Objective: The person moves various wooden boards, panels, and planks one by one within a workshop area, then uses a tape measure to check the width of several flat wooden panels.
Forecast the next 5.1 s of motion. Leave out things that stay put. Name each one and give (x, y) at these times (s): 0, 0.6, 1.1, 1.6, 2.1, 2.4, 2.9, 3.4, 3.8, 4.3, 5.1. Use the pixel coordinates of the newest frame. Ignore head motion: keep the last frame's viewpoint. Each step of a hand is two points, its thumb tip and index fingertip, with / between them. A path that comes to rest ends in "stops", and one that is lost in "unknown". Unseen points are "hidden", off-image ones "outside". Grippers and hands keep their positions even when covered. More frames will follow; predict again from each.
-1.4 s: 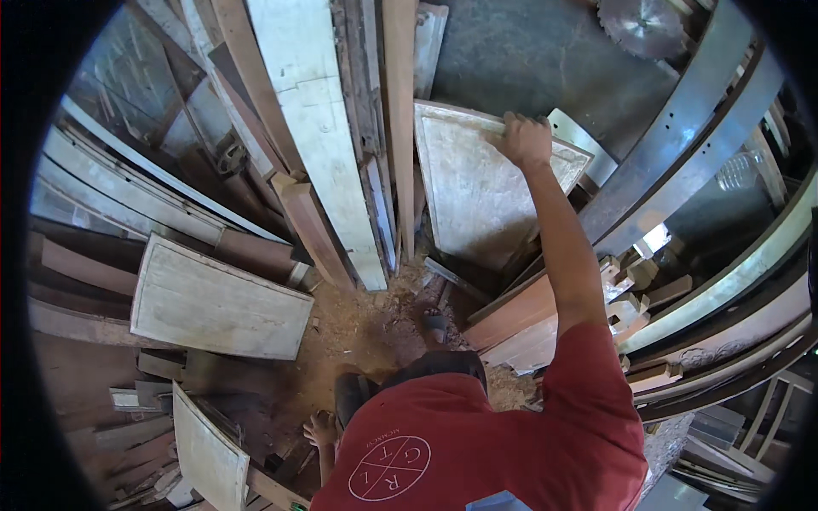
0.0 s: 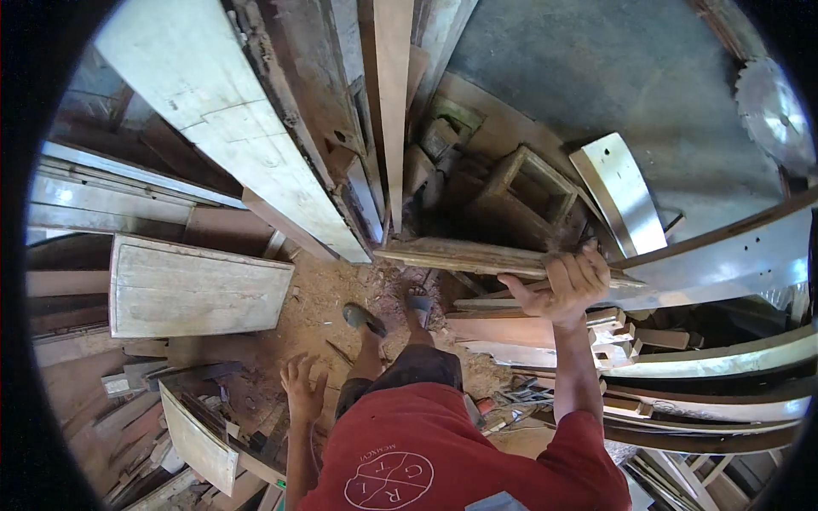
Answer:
whitewashed wooden panel: (505, 259) (496, 260) (494, 236) (492, 218) (464, 222) (476, 222) (511, 209) (524, 200) stops
long brown wooden plank: hidden hidden hidden hidden hidden hidden hidden hidden (465, 278) (375, 323) (330, 374)
left hand: (324, 377)/(316, 359) (328, 387)/(320, 373) (367, 270)/(363, 242) (373, 215)/(377, 219) (317, 228)/(326, 224) (333, 224)/(341, 227) (402, 198)/(401, 196) (358, 307)/(352, 287) (366, 361)/(363, 346) (378, 326)/(394, 326) (322, 382)/(331, 385)
right hand: (510, 271)/(548, 269) (507, 257)/(549, 258) (519, 259)/(558, 247) (627, 243)/(650, 236) (557, 253)/(580, 241) (574, 251)/(603, 247) (513, 268)/(528, 253) (508, 271)/(510, 258) (478, 283)/(480, 273) (405, 378)/(396, 368) (441, 253)/(446, 241)

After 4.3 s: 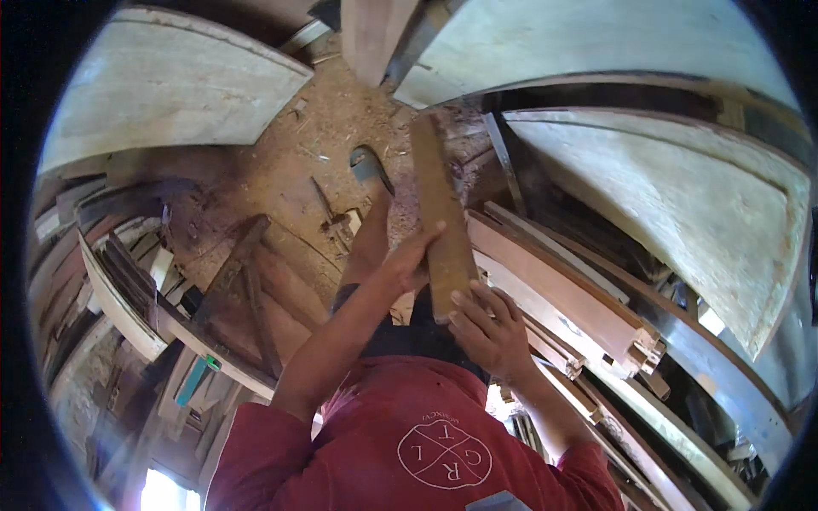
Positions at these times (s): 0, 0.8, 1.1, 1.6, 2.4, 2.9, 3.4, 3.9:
long brown wooden plank: (442, 217) (315, 240) (305, 250) (289, 280) (285, 302) (297, 320) (286, 339) (367, 414)
short worn wooden board: hidden (504, 147) (511, 193) (384, 213) (198, 180) (344, 50) (322, 66) hidden
left hand: (441, 221)/(452, 225) (302, 252)/(309, 256) (293, 262)/(301, 265) (283, 289)/(293, 288) (281, 310)/(293, 306) (295, 334)/(308, 331) (302, 381)/(311, 361) (380, 421)/(386, 405)
right hand: (465, 326)/(462, 310) (504, 145)/(517, 136) (514, 202)/(521, 181) (414, 242)/(408, 224) (233, 191)/(200, 179) (357, 51)/(393, 36) (326, 59)/(344, 52) (287, 108)/(290, 102)

